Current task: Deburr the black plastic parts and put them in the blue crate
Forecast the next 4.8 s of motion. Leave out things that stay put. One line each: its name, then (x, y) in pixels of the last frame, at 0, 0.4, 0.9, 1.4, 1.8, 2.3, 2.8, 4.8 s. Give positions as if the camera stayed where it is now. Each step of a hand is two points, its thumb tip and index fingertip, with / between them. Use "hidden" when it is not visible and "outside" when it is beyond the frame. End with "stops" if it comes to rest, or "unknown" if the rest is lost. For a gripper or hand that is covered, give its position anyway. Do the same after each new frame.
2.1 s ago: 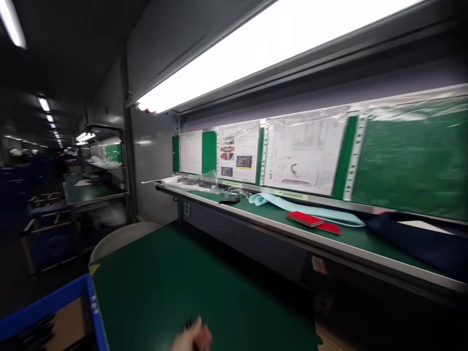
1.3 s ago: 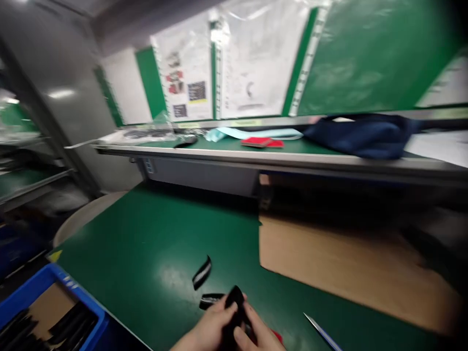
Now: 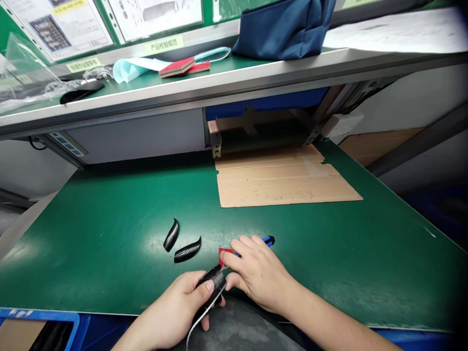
blue utility knife: (252, 251) (254, 249) (253, 248) (258, 248) (237, 258) (249, 248) (248, 254) outside
pair of long black plastic shells: (209, 290) (210, 292) (213, 293) (213, 292) (206, 279) (202, 279) (203, 279) outside
left hand: (218, 277)/(228, 294) (219, 277)/(223, 301) (221, 274)/(223, 298) (223, 278)/(224, 301) (211, 263)/(218, 257) (205, 261)/(214, 266) (208, 265)/(217, 276) unknown
right hand: (222, 284)/(228, 264) (221, 282)/(234, 273) (229, 284)/(230, 263) (225, 281)/(237, 273) (234, 269)/(229, 267) (214, 283)/(227, 264) (213, 284)/(227, 277) outside

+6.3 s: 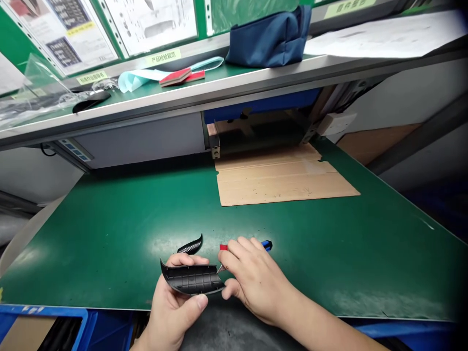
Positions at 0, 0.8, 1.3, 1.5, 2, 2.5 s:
curved black plastic part: (191, 246) (191, 246) (193, 245) (195, 239) (199, 264) (200, 269)
left hand: (205, 291)/(190, 264) (194, 283)/(186, 254) (197, 252)/(195, 239) (204, 248)/(201, 242) (196, 270)/(197, 250) (200, 275)/(198, 251)
right hand: (219, 296)/(226, 269) (219, 280)/(224, 290) (243, 248)/(247, 248) (227, 262)/(236, 261) (227, 283)/(229, 268) (227, 280)/(238, 284)

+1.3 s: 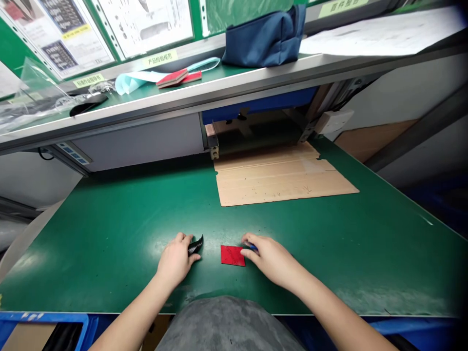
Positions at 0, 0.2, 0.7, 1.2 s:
blue utility knife: (250, 247) (242, 256) (255, 256) hidden
curved black plastic part: (195, 246) (196, 240) (200, 265) (202, 270)
left hand: (198, 253)/(196, 240) (205, 249)/(202, 243) (198, 271)/(198, 251) (201, 276)/(199, 253)
right hand: (244, 248)/(248, 248) (228, 262)/(238, 262) (229, 284)/(231, 268) (229, 281)/(240, 285)

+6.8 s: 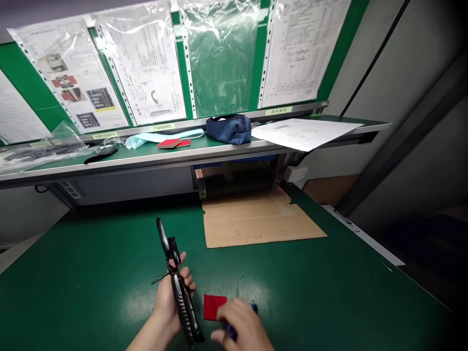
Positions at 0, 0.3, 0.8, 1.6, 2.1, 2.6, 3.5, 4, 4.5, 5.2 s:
blue utility knife: (240, 323) (257, 287) (257, 287) (257, 287) (257, 287) (257, 287) (257, 287) (257, 287) (257, 287) hidden
red sanding pad: (215, 307) (215, 307) (183, 294) (186, 279) (197, 278) (197, 295) (200, 298) stops
black plastic runner with molded parts: (176, 283) (145, 306) (145, 325) (156, 297) (157, 307) (152, 313) (178, 307) (163, 304) (160, 280) (140, 298)
left hand: (178, 258)/(185, 254) (163, 281)/(177, 279) (164, 300)/(159, 343) (171, 287)/(174, 311) (171, 293)/(184, 302) (170, 297)/(177, 322) (189, 303)/(180, 310) (171, 289)/(157, 300) (156, 285)/(158, 292) (144, 291)/(138, 307)
right hand: (214, 330)/(218, 324) (225, 314)/(219, 290) (184, 314)/(176, 292) (189, 283)/(181, 273) (187, 279)/(186, 284) (190, 291)/(178, 288) (189, 317)/(190, 303) (196, 281)/(193, 277) (175, 286)/(175, 270) (180, 294)/(176, 295)

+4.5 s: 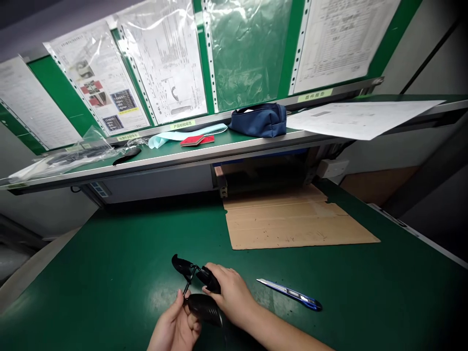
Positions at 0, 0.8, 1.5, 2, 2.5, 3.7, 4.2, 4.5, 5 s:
blue utility knife: (290, 294) hidden hidden hidden hidden (268, 297) (256, 308) (248, 314) (262, 304)
black plastic runner with molded parts: (193, 285) (177, 304) (158, 287) (50, 264) hidden hidden hidden hidden hidden
pair of long black plastic shells: hidden hidden hidden hidden (196, 312) outside outside (214, 340) (212, 349)
left hand: (186, 287)/(188, 295) (178, 295)/(172, 310) (171, 271)/(181, 275) (167, 268)/(167, 268) (193, 296)/(209, 298) (225, 338)/outside (228, 334)/outside (218, 320)/(227, 319) (214, 326)/(227, 333)
right hand: (205, 290)/(204, 273) (210, 298)/(207, 299) unknown

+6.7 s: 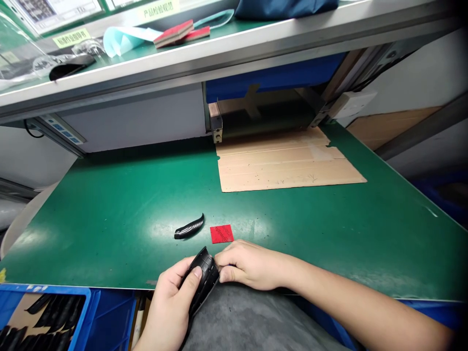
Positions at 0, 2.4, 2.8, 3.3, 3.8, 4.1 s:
blue utility knife: hidden (310, 257) (289, 251) (287, 252) hidden hidden
pair of long black plastic shells: (203, 279) (435, 335) stops
curved black plastic part: (189, 227) (223, 244) (212, 256) (213, 256) (215, 255) (207, 252)
left hand: (204, 264)/(211, 254) (237, 253)/(229, 232) (214, 270)/(208, 239) (217, 267)/(213, 242) (215, 261)/(208, 236) (204, 256)/(199, 236)
right hand: (217, 281)/(230, 281) (297, 284)/(296, 244) (256, 291)/(245, 253) (238, 274)/(251, 263) (266, 279)/(247, 260) (249, 266)/(254, 274)

